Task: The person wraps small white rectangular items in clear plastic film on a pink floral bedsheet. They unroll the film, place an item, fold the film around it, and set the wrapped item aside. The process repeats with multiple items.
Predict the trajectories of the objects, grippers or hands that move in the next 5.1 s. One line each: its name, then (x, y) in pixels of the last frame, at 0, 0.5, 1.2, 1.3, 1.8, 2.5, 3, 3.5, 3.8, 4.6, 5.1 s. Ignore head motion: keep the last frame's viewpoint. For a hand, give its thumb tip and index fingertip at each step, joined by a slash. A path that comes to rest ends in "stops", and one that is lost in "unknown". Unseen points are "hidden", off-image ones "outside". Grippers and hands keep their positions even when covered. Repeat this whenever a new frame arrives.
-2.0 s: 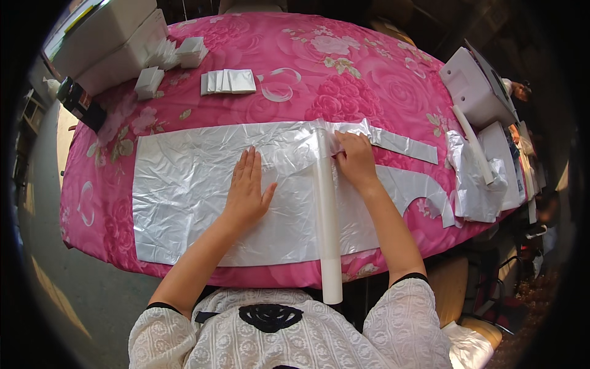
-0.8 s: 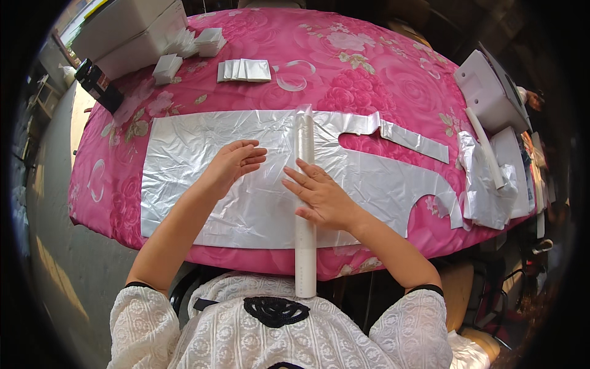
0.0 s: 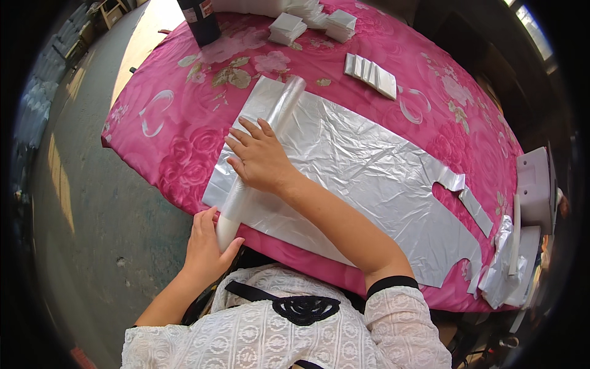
white plastic tube: (253, 164) (274, 140) (342, 166) (351, 172) (361, 171) (310, 220) (306, 223) (317, 224) (289, 276) (374, 238) (421, 209)
translucent white plastic apron: (261, 148) (283, 113) (365, 139) (375, 144) (380, 151) (328, 209) (332, 213) (368, 196) (387, 199) (376, 189) (368, 202)
left hand: (236, 238)/(217, 208) (253, 244)/(265, 220) (311, 279)/(327, 240) (301, 281)/(334, 246) (306, 223)/(331, 239) (271, 269)/(274, 258) (269, 270)/(269, 262) (250, 280)/(257, 269) (226, 284)/(237, 271) unknown
right hand: (230, 160)/(228, 134) (278, 151)/(263, 135) (340, 230)/(329, 196) (343, 242)/(332, 210) (327, 247)/(323, 226) (286, 249)/(299, 230) (387, 170)/(382, 171) (424, 164)/(422, 167) (443, 162)/(440, 164) (410, 147)/(408, 146) (418, 227)/(431, 205)

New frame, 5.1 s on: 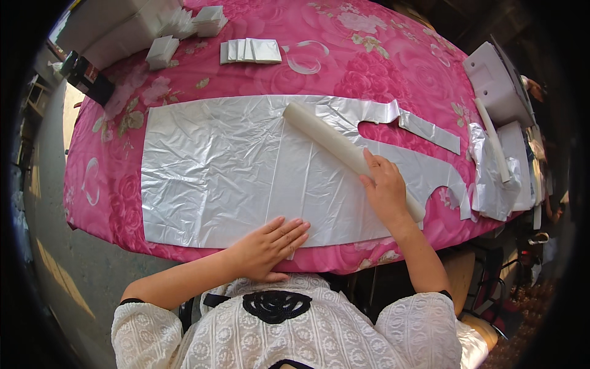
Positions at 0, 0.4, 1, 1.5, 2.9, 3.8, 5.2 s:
white plastic tube: (355, 159) (300, 211) (289, 122) stops
translucent white plastic apron: (291, 177) (289, 181) (290, 195) (290, 206) (290, 188) (297, 207) (295, 185)
left hand: (290, 277)/(306, 232) (293, 266)/(311, 242) (276, 274)/(294, 261) (277, 260)/(287, 234) (282, 220)/(286, 198) (277, 236)/(293, 217) (315, 217)/(293, 164)
right hand: (363, 179)/(366, 150) (320, 216)/(303, 196) (304, 170)/(288, 149) (304, 227)/(287, 213) (305, 199)/(294, 170) (313, 217)/(307, 209) (305, 188)/(311, 197)

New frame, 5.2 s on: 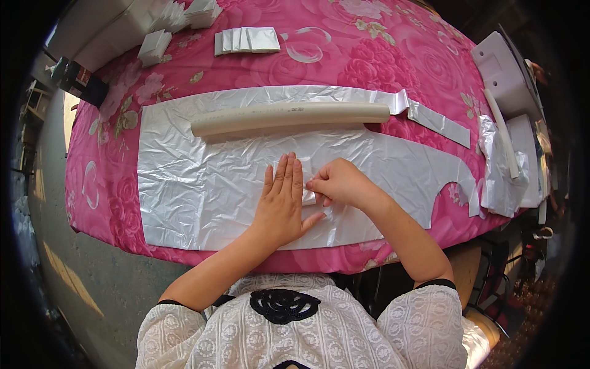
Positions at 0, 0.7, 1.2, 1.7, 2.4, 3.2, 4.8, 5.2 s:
white plastic tube: (290, 115) (290, 115) (290, 115) (290, 115) (276, 123) (340, 193) (348, 185) (350, 187)
translucent white plastic apron: (297, 182) (294, 182) (266, 172) (234, 161) (273, 40) stops
translucent white plastic apron: (263, 161) (263, 161) (263, 161) (263, 161) (263, 161) (263, 161) (298, 171) (310, 170)
left hand: (318, 214)/(294, 160) (299, 220)/(262, 166) (223, 271)/(233, 273) (200, 256)/(188, 233) (255, 215)/(258, 185) (348, 224)/(348, 170) (168, 171)/(168, 164) (219, 164)/(220, 142)
right hand: (308, 184)/(314, 194) (318, 196)/(327, 181) (218, 270)/(209, 238) (227, 174)/(227, 168) (319, 113)/(314, 91) (442, 179)/(446, 164) (351, 270)/(366, 261) (349, 271)/(361, 261)

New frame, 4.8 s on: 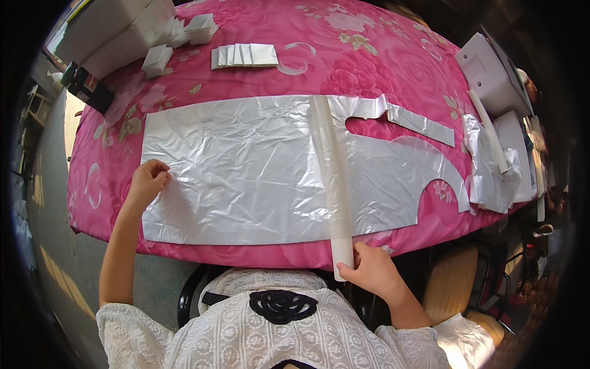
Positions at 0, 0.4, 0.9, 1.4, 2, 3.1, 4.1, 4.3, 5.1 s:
white plastic tube: (334, 184) (336, 186) (338, 188) (334, 188) (334, 184) (334, 184) (178, 193) (165, 195) (162, 165)
translucent white plastic apron: (286, 171) (295, 170) (301, 169) (300, 165) (298, 163) (252, 161) (175, 179) (166, 176) (160, 144)
left hand: (169, 172)/(169, 166) (215, 166)/(217, 147) (248, 188)/(270, 163) (320, 210)/(317, 178) (319, 210)/(315, 179) (326, 203)/(322, 177) (157, 254)/(153, 233) (170, 260)/(150, 241) (189, 262)/(192, 239)
right hand: (339, 266)/(355, 258) (338, 267)/(350, 259) (337, 266)/(350, 260) (337, 249)/(348, 241) (403, 93)/(395, 89) (173, 222)/(159, 181) (184, 205)/(176, 182) (160, 208)/(149, 184) (176, 196)/(181, 180)

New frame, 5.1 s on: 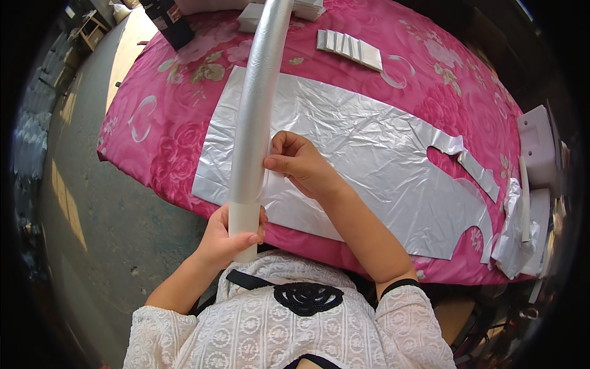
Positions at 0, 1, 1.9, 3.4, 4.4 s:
white plastic tube: (253, 125) (296, 193) (314, 215) (431, 155) (363, 125)
translucent white plastic apron: (257, 101) (310, 178) (384, 165) (353, 171) (344, 191)
left hand: (257, 238)/(260, 213) (264, 231)/(276, 240) (232, 279)/(241, 273) (323, 263)/(350, 225) (308, 265)/(326, 257)
right hand: (264, 163)/(269, 147) (355, 162)/(352, 157) (435, 125)/(433, 128) (426, 181)/(436, 158) (363, 219)/(346, 193)

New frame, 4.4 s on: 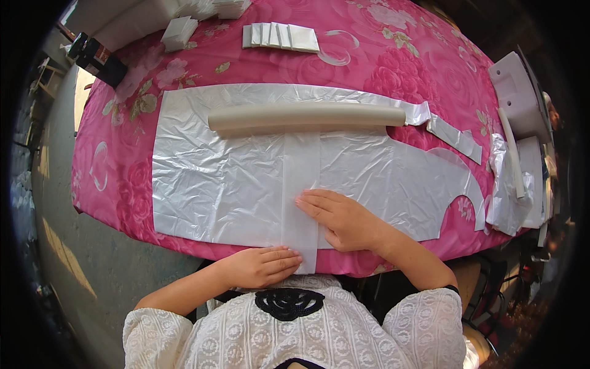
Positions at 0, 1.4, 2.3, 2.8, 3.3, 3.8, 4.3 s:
translucent white plastic apron: (301, 194) (306, 178) (299, 210) (293, 184) (301, 185) (296, 185) hidden
left hand: (282, 276)/(298, 265) (297, 220)/(299, 182) (278, 239)/(295, 217) (280, 195)/(256, 160) (318, 221)/(292, 165) (274, 254)/(270, 222) (228, 268)/(231, 267)
right hand: (328, 219)/(301, 198) (315, 194)/(315, 164) (319, 225)/(308, 215) (307, 186)/(316, 198) (307, 189)/(317, 197) (293, 197)/(296, 172) (213, 272)/(207, 250)

